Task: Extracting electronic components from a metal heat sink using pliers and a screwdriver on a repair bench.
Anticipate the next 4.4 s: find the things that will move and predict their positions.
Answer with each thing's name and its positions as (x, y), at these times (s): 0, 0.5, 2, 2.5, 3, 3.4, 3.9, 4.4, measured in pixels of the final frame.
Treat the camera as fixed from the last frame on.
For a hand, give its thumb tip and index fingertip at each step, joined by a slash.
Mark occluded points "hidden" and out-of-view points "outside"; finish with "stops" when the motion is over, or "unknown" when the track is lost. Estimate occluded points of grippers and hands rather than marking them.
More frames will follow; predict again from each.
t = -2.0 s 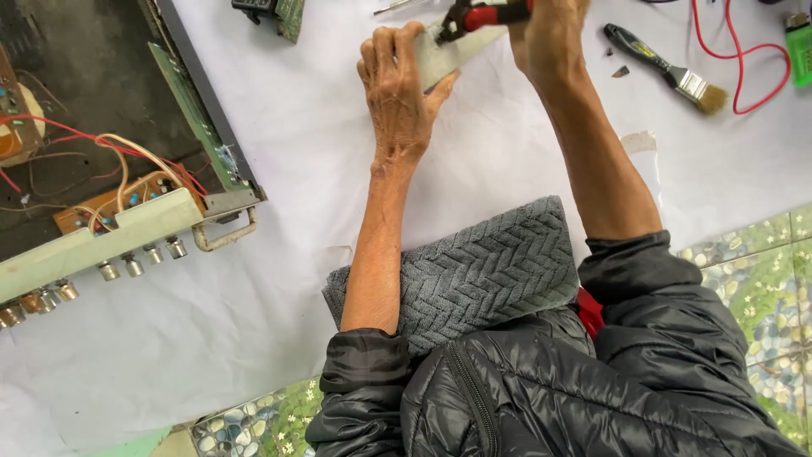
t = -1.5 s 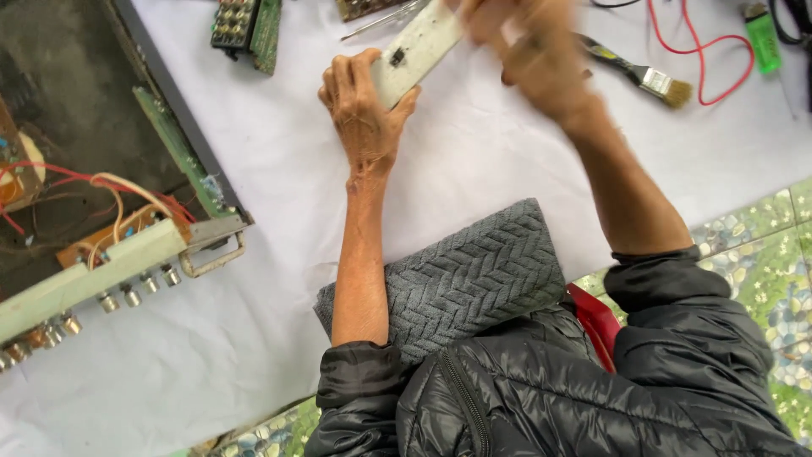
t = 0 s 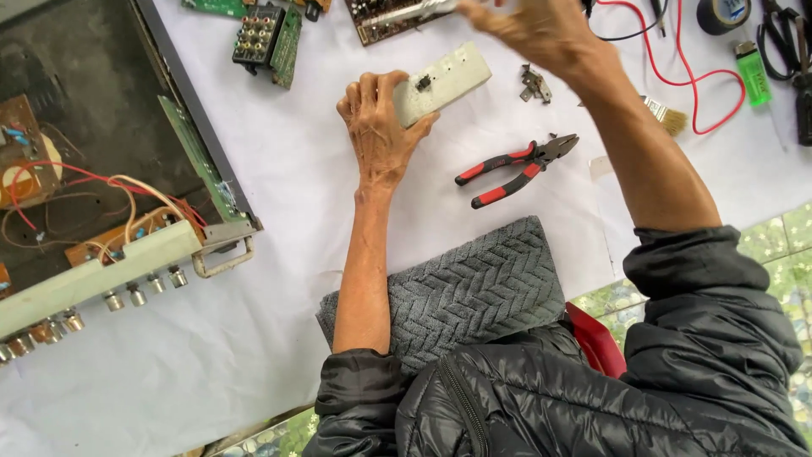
red and black pliers: (521, 166) (521, 166) (705, 86) (753, 94) stops
clear-handled screwdriver: hidden hidden (759, 75) (780, 125) outside (613, 60) (460, 42) (457, 53)

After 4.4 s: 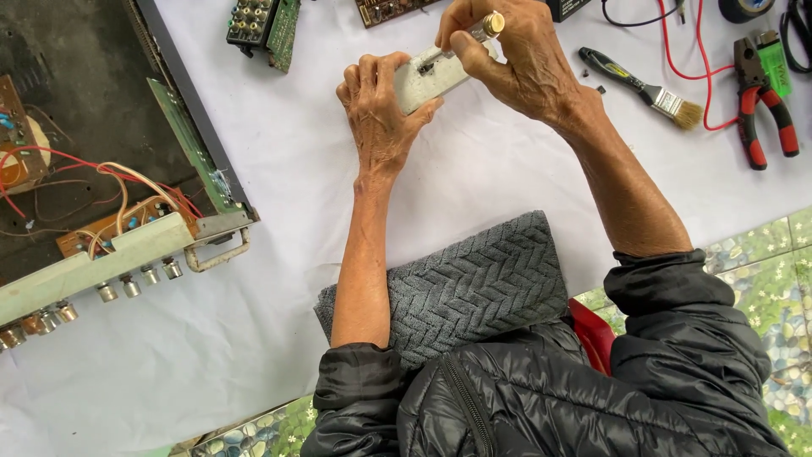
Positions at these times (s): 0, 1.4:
right hand: (462, 36)/(445, 46) (464, 61)/(442, 63)

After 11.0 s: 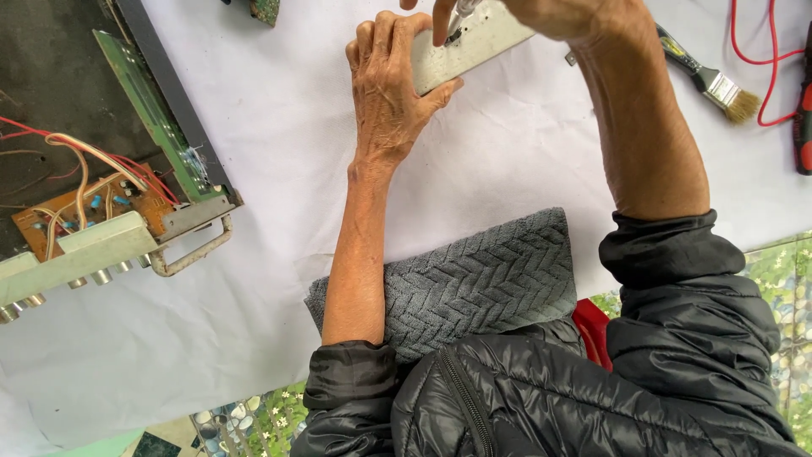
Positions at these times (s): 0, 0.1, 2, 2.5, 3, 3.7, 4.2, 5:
silver metal heat sink: (472, 42) (472, 41) (468, 41) (454, 53) (462, 48) (454, 35) (427, 51) (383, 53)
clear-handled screwdriver: hidden hidden hidden hidden (464, 10) outside outside (463, 18)
left hand: (464, 87)/(429, 31) (463, 85)/(428, 32) (469, 82)/(431, 29) (473, 84)/(433, 31) (467, 84)/(432, 31) (446, 78)/(423, 22) (434, 89)/(409, 29) (342, 23)/outside

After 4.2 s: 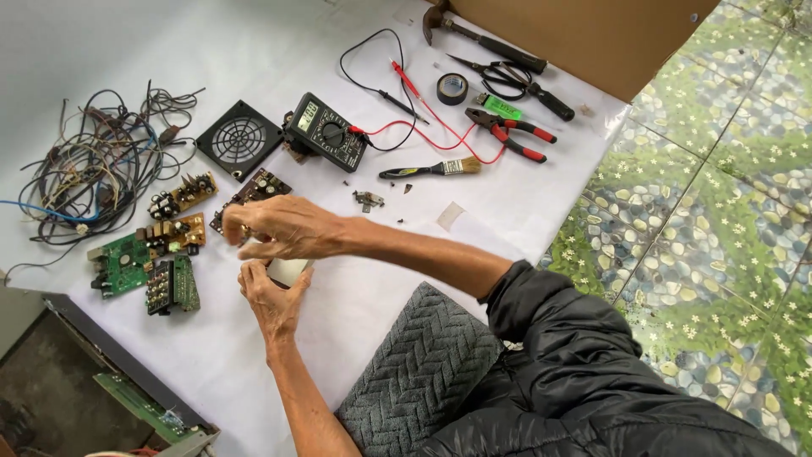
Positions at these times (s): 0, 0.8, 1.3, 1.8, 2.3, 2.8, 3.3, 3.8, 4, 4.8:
silver metal heat sink: (292, 260) (244, 283) (234, 289) (240, 273) (267, 273) (247, 275) (230, 277) (230, 280) (236, 280) (238, 281)
clear-handled screwdriver: (249, 234) (277, 240) (314, 237) (286, 258) (286, 239) (273, 202) (318, 253) (343, 268) (324, 247) (298, 262)
left hand: (311, 274)/(273, 258) (205, 287)/(221, 257) (184, 306)/(216, 263) (208, 300)/(207, 271) (180, 314)/(230, 253) (217, 280)/(259, 255) (205, 283)/(228, 263) stops
right hand: (232, 245)/(238, 229) (268, 272)/(259, 252) (296, 218)/(304, 232) (285, 304)/(249, 247) (289, 248)/(244, 246) (244, 225)/(244, 231) (304, 215)/(306, 218) (353, 276)/(350, 264) (335, 245)/(331, 242) (310, 259)/(293, 258)

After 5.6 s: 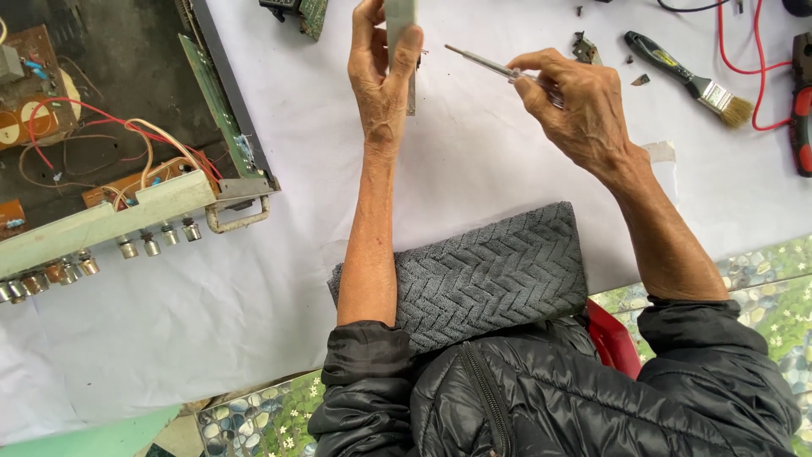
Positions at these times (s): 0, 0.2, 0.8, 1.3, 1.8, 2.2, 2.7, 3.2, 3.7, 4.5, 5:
silver metal heat sink: (402, 44) (397, 26) (409, 17) (431, 17) (437, 27) (393, 34) (400, 37) (403, 38) (404, 41) (404, 44) (411, 47)
clear-handled screwdriver: (510, 72) (524, 85) (518, 96) (517, 98) (525, 81) (490, 83) (477, 82) (474, 84) (474, 85) (472, 85) (479, 85)
left hand: (404, 27)/outside (414, 28)/outside (425, 32)/(393, 1) (450, 42)/(429, 19) (453, 44)/(436, 18) (356, 24)/outside (361, 25)/outside (368, 22)/(395, 11) (372, 21)/(387, 38) (365, 22)/(396, 12) (377, 21)/(399, 13)
right hand: (518, 80)/(510, 68) (534, 93)/(538, 108) (528, 103)/(520, 95) (523, 104)/(517, 91) (528, 95)/(521, 83) (496, 97)/(488, 81) (485, 91)/(477, 87) (486, 93)/(493, 114) (483, 88)/(472, 99) (486, 88)/(474, 100) (491, 87)/(481, 100)

